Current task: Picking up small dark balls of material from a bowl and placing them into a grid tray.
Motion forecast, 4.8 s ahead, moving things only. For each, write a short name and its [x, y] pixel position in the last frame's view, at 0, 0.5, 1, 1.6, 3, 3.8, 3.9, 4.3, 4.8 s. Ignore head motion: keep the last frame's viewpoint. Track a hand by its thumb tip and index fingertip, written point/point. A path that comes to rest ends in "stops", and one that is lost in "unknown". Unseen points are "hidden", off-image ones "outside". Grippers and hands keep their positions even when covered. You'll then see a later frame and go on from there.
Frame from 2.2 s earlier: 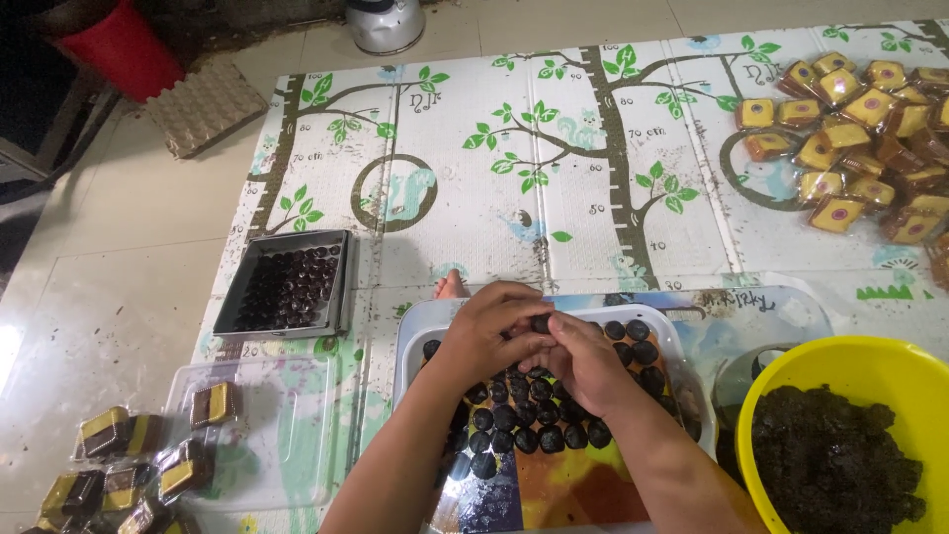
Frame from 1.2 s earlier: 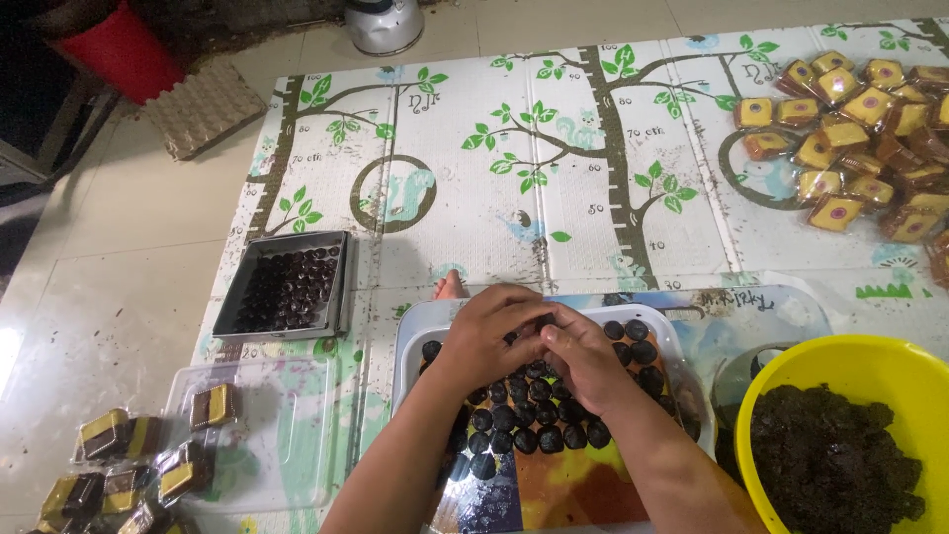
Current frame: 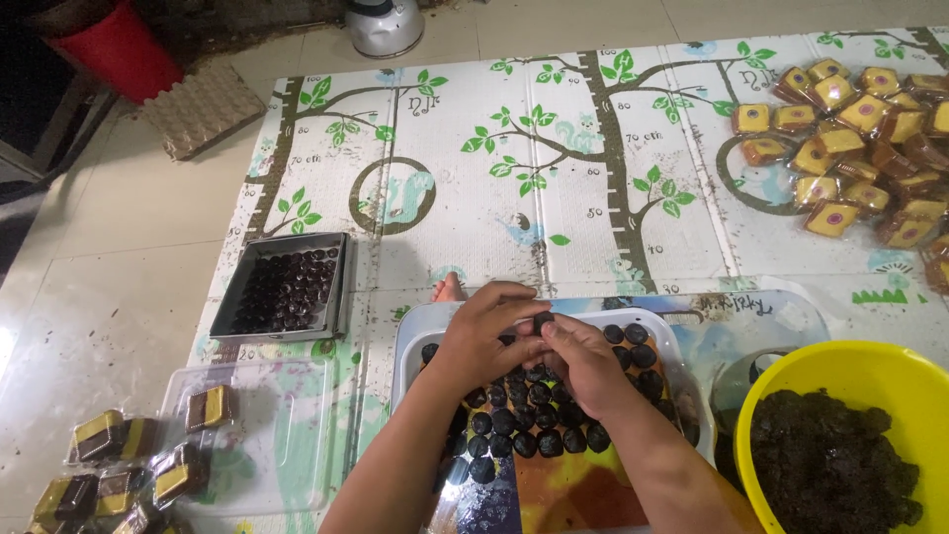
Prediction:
left hand: [547, 342]/[547, 305] [551, 342]/[546, 312] [542, 335]/[541, 314] [541, 331]/[547, 307] [547, 340]/[550, 321] [548, 342]/[549, 314] [550, 340]/[552, 314] [542, 333]/[550, 314] [545, 337]/[551, 323]

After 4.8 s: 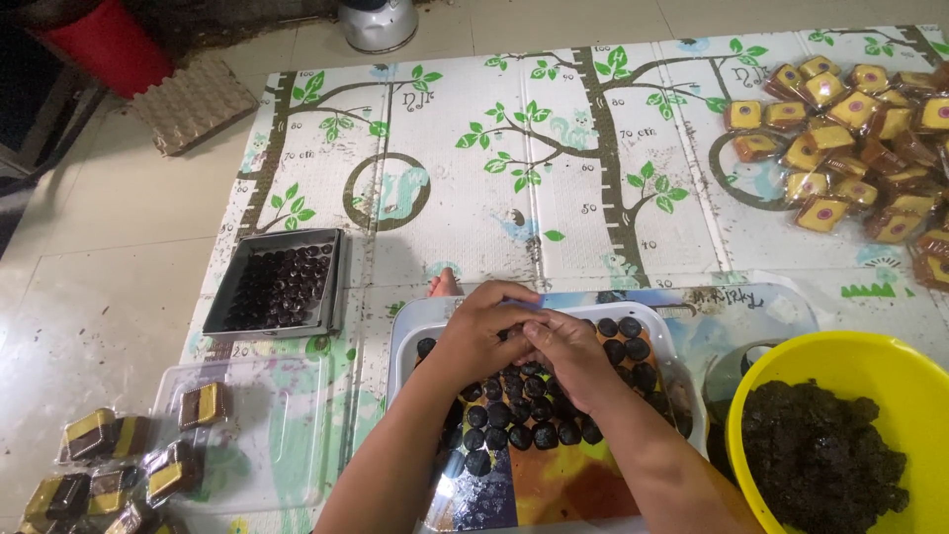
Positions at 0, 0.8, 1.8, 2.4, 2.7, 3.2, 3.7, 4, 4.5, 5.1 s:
left hand: [539, 333]/[545, 319] [536, 325]/[538, 307] [540, 326]/[542, 315] [536, 319]/[544, 306] [535, 322]/[541, 312] [540, 322]/[544, 310] [543, 324]/[546, 312] [539, 323]/[547, 312] [533, 324]/[533, 303] [539, 342]/[534, 332]
right hand: [534, 324]/[516, 313] [547, 317]/[523, 310] [536, 326]/[520, 312] [532, 323]/[517, 314] [543, 321]/[522, 310] [538, 326]/[526, 317] [544, 323]/[521, 319] [547, 321]/[519, 317] [540, 334]/[542, 288] [525, 341]/[521, 306]

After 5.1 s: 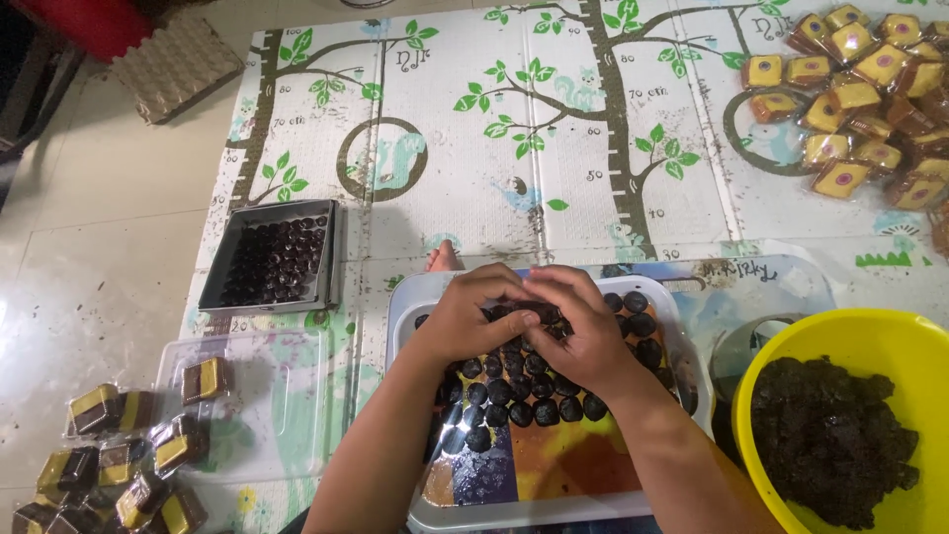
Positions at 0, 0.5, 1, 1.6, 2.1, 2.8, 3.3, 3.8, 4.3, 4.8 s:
small dark dough ball: [522, 309] [508, 312] [513, 313] [497, 315] [500, 316] [498, 316] [502, 316] [506, 312] [506, 316] [500, 317]
left hand: [536, 320]/[530, 309] [535, 323]/[534, 321] [538, 328]/[535, 319] [523, 328]/[520, 326] [531, 332]/[517, 338] [532, 329]/[518, 338] [533, 327]/[525, 333] [526, 318]/[520, 324] [528, 324]/[520, 334] [531, 332]/[524, 335]
right hand: [521, 319]/[516, 283] [517, 324]/[512, 292] [523, 322]/[518, 291] [512, 338]/[506, 298] [512, 332]/[510, 295] [516, 327]/[509, 298] [517, 331]/[517, 296] [513, 337]/[525, 297] [515, 330]/[519, 294] [521, 325]/[514, 302]

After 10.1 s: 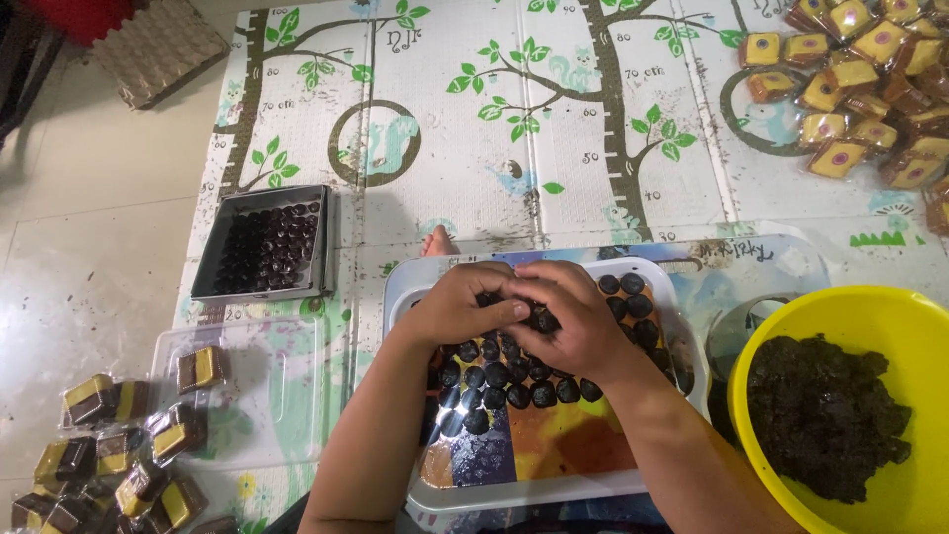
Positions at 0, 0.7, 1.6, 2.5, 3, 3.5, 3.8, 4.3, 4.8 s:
small dark dough ball: [497, 298] [493, 294] [501, 299] [504, 297] [494, 297] [514, 284] [531, 274] [522, 280] [528, 281]
left hand: [525, 312]/[517, 317] [525, 309]/[519, 309] [524, 316]/[516, 322] [522, 317]/[515, 314] [524, 317]/[518, 314] [519, 295]/[522, 288] [521, 286]/[524, 261] stops
right hand: [507, 317]/[512, 283] [512, 312]/[508, 280] [506, 316]/[507, 282] [511, 317]/[516, 274] [514, 310]/[509, 283] [519, 303]/[521, 264] [542, 284]/[538, 262] [539, 291]/[532, 269] [532, 292]/[547, 257]

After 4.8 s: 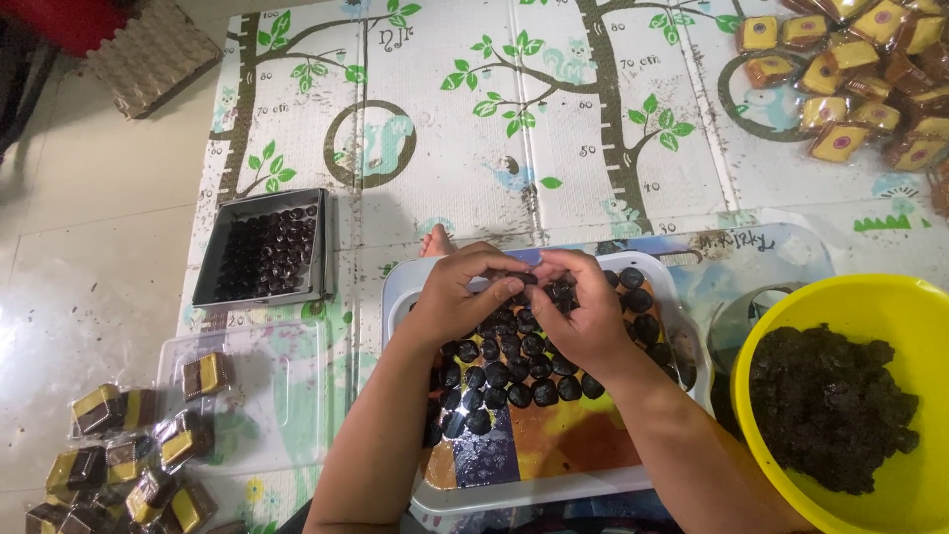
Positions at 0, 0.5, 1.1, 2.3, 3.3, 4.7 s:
right hand: [529, 288]/[542, 253] [537, 282]/[534, 261] [543, 282]/[536, 265] [548, 276]/[535, 262] [543, 279]/[534, 267] [523, 288]/[524, 257]

